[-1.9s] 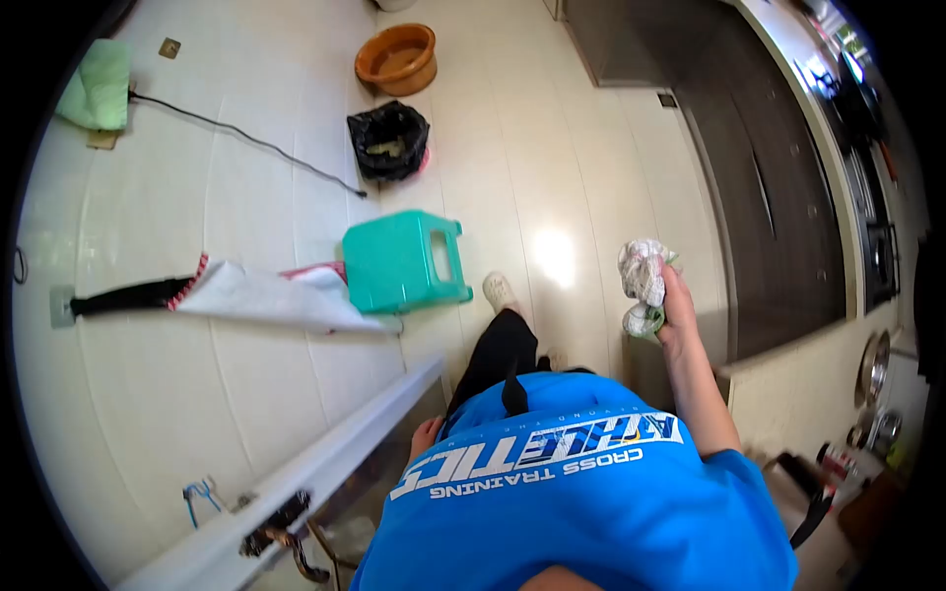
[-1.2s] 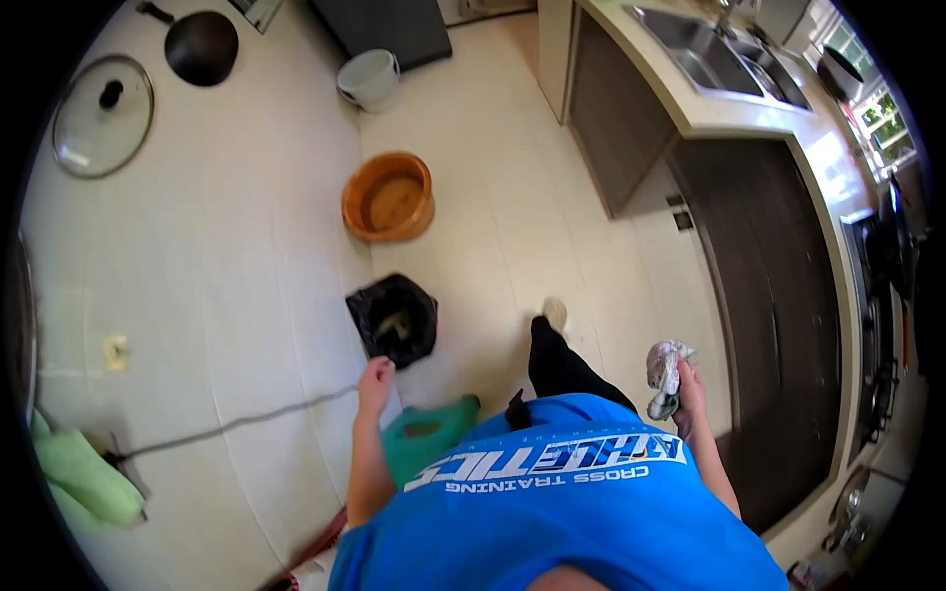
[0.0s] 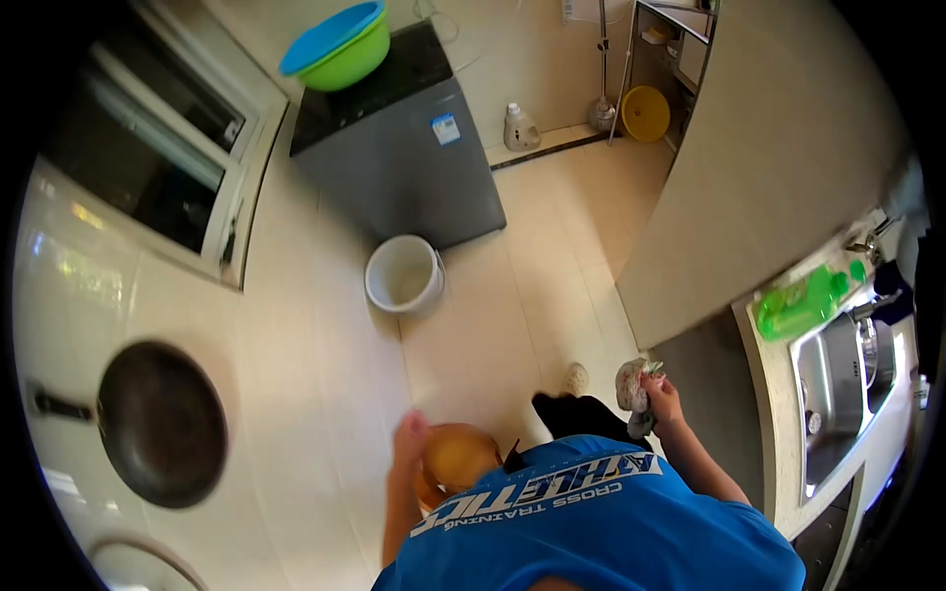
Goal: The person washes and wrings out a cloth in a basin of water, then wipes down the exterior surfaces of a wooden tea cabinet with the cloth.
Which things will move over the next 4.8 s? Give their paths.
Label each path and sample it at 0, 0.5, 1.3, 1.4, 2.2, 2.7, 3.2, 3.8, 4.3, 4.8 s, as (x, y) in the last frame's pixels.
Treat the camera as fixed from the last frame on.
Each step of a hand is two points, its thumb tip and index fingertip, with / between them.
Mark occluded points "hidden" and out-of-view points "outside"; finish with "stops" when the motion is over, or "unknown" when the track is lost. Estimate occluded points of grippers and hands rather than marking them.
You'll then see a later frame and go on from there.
white cleaning cloths with pink and green trim: (636, 393) (613, 257) (676, 145) (699, 124) (743, 87) (743, 87) (740, 81) (745, 85) (746, 91) (741, 73)
left hand: (424, 420)/(422, 414) (442, 374)/(441, 374) (494, 182)/(493, 183) (498, 166)/(495, 169) (644, 31)/(646, 31) (730, 41)/(732, 46) (733, 79)/(729, 87) (734, 77)/(734, 80) (746, 79)/(740, 86) (742, 71)/(744, 77)
right hand: (639, 381)/(638, 372) (619, 193)/(615, 197) (683, 83)/(675, 84) (705, 66)/(696, 65) (755, 62)/(756, 63) (749, 71)/(750, 73) (733, 74)/(738, 79) (756, 95)/(761, 101) (752, 100)/(754, 106) (754, 78)/(754, 81)

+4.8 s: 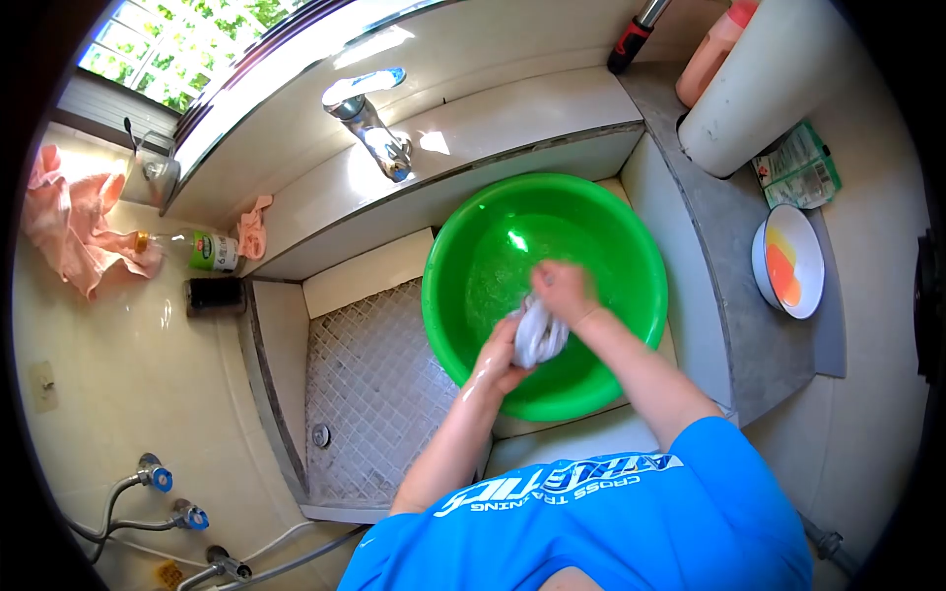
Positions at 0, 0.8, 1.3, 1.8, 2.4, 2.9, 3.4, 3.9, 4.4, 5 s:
white cleaning cloths with pink and green trim: (538, 332) (549, 294) (544, 295) (534, 285) (537, 312) (546, 312) (541, 315) (525, 292) (544, 290) (532, 298)
left hand: (518, 313)/(534, 314) (547, 306)/(541, 279) (494, 262)/(492, 268) (479, 244)/(479, 264) (535, 336)/(526, 307) (521, 317)/(514, 322) (535, 307)/(533, 293) (481, 274)/(487, 278) (510, 303)/(497, 300) (508, 302)/(507, 294)
right hand: (536, 277)/(538, 277) (557, 295)/(564, 285) (581, 252)/(589, 245) (558, 256)/(567, 245) (569, 354)/(558, 334) (586, 315)/(589, 298) (547, 293)/(549, 283) (570, 260)/(565, 250) (556, 290)/(568, 275) (548, 257)/(551, 247)

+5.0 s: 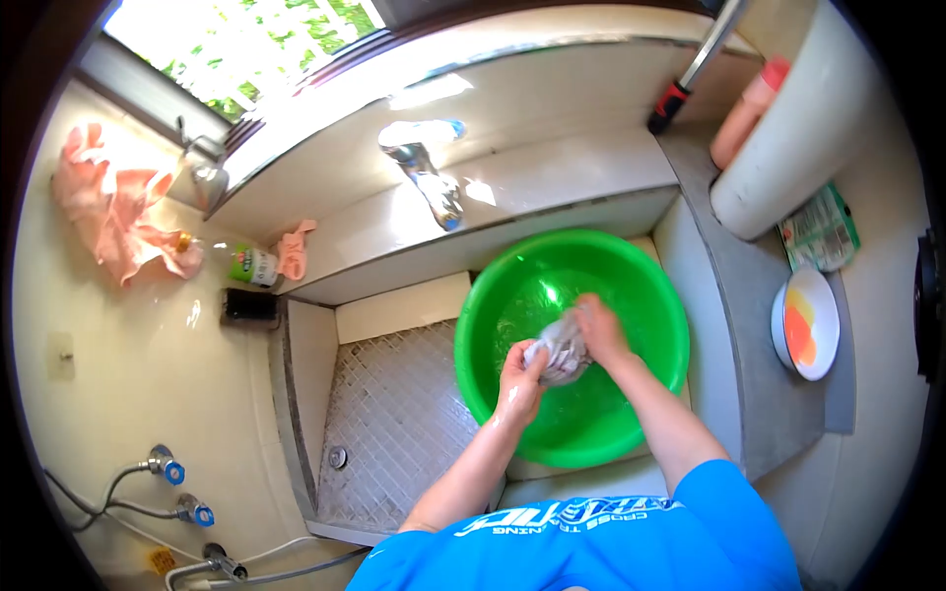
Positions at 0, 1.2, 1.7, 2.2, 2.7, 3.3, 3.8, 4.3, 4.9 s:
white cleaning cloths with pink and green trim: (560, 350) (570, 332) (553, 352) (551, 347) (567, 331) (583, 381) (570, 359) (577, 350) (579, 381)
left hand: (538, 352)/(538, 345) (527, 334)/(526, 331) (533, 325)/(544, 331) (537, 324)/(545, 323) (555, 352)/(537, 330) (557, 405)/(558, 395) (553, 352)/(551, 337) (575, 360)/(565, 321) (566, 383)/(571, 368)
right hand: (579, 311)/(582, 302) (614, 310)/(616, 307) (562, 341)/(559, 324) (564, 303)/(568, 295) (592, 328)/(599, 310) (602, 379)/(603, 361) (586, 341)/(599, 328) (585, 328)/(578, 313) (598, 394)/(596, 373)

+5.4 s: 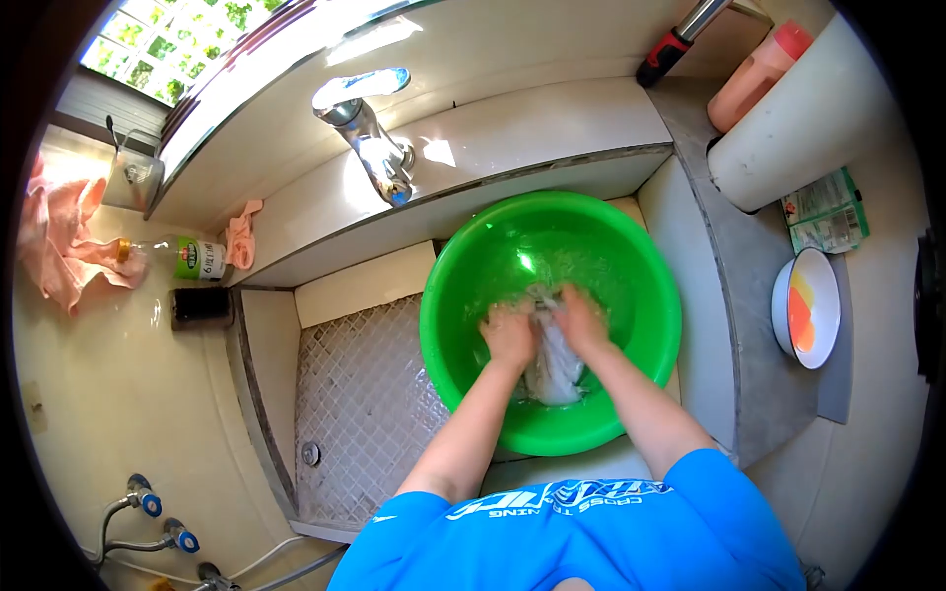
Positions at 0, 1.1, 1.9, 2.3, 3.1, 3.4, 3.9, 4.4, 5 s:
white cleaning cloths with pink and green trim: (550, 349) (552, 343) (569, 330) (533, 369) (550, 343) (530, 361) (555, 438) (549, 389) (538, 365)
left hand: (532, 330)/(530, 306) (567, 382)/(571, 360) (582, 373)/(574, 349) (493, 353)/(508, 324) (568, 348)/(555, 321) (524, 344)/(509, 309) (547, 440)/(583, 407) (585, 367)/(580, 350) (512, 320)/(504, 314)
right hand: (558, 312)/(563, 293) (571, 322)/(536, 350) (589, 309)/(551, 338) (588, 357)/(531, 342) (540, 372)/(547, 349) (531, 394)/(546, 336) (595, 430)/(528, 440) (525, 434)/(515, 378) (521, 409)/(538, 347)

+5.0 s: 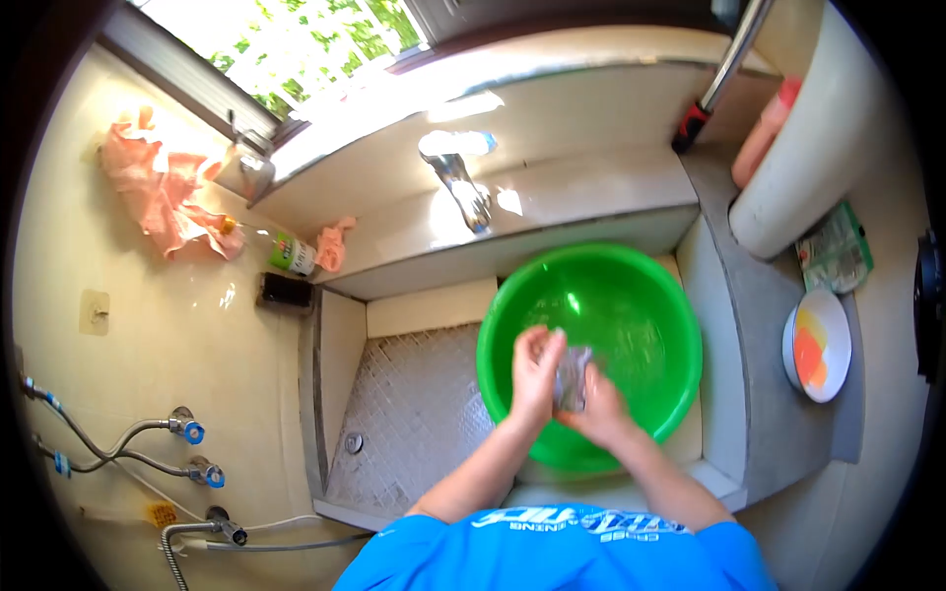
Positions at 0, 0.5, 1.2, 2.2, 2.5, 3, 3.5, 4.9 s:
white cleaning cloths with pink and green trim: (571, 378) (586, 396) (569, 380) (590, 423) (586, 409) (564, 397) (556, 394) (667, 573)
left hand: (554, 337)/(548, 334) (534, 386)/(612, 377) (585, 357)/(596, 355) (558, 435)/(590, 414) (598, 370)/(601, 376) (597, 358)/(594, 366) (572, 359)/(569, 363) (573, 508)/(581, 486)
right hand: (552, 415)/(573, 366) (634, 394)/(559, 394) (546, 427)/(554, 404) (613, 392)/(563, 408) (592, 440)/(562, 413) (528, 417)/(537, 403) (540, 410)/(547, 399) outside/(667, 571)

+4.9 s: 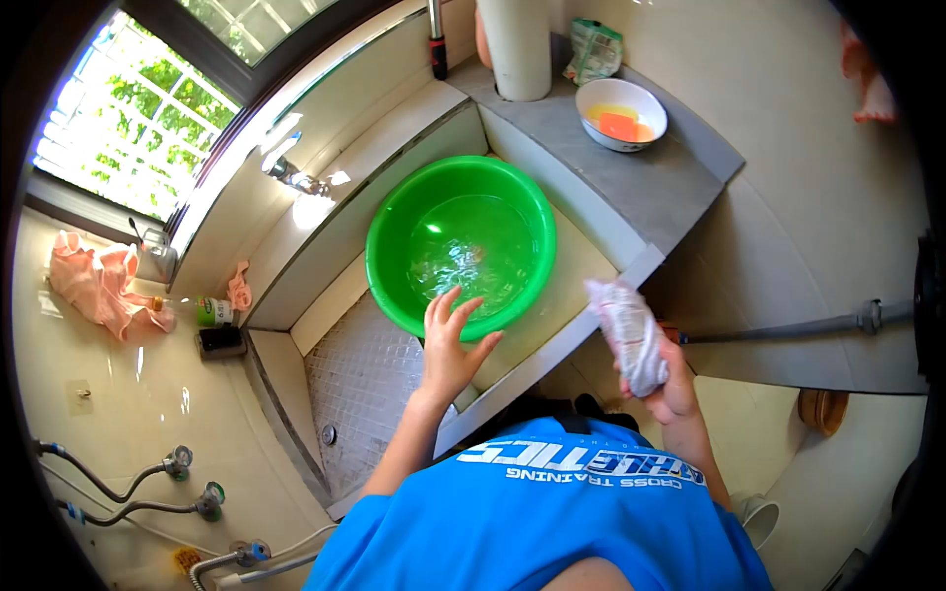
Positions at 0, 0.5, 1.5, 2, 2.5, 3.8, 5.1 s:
white cleaning cloths with pink and green trim: (628, 335) (776, 443) (834, 485) (865, 475) (894, 402) (914, 263) (909, 199)
left hand: (491, 331)/(478, 303) (688, 435)/(712, 410) (828, 451)/(832, 447) (863, 426)/(862, 418) (886, 331)/(884, 323) (852, 216)/(848, 213) (873, 169)/(870, 167)
right hand: (667, 339)/(630, 338) (766, 468)/(777, 439) (837, 494)/(833, 484) (869, 477)/(866, 473) (897, 401)/(894, 400) (916, 261)/(914, 263) unknown

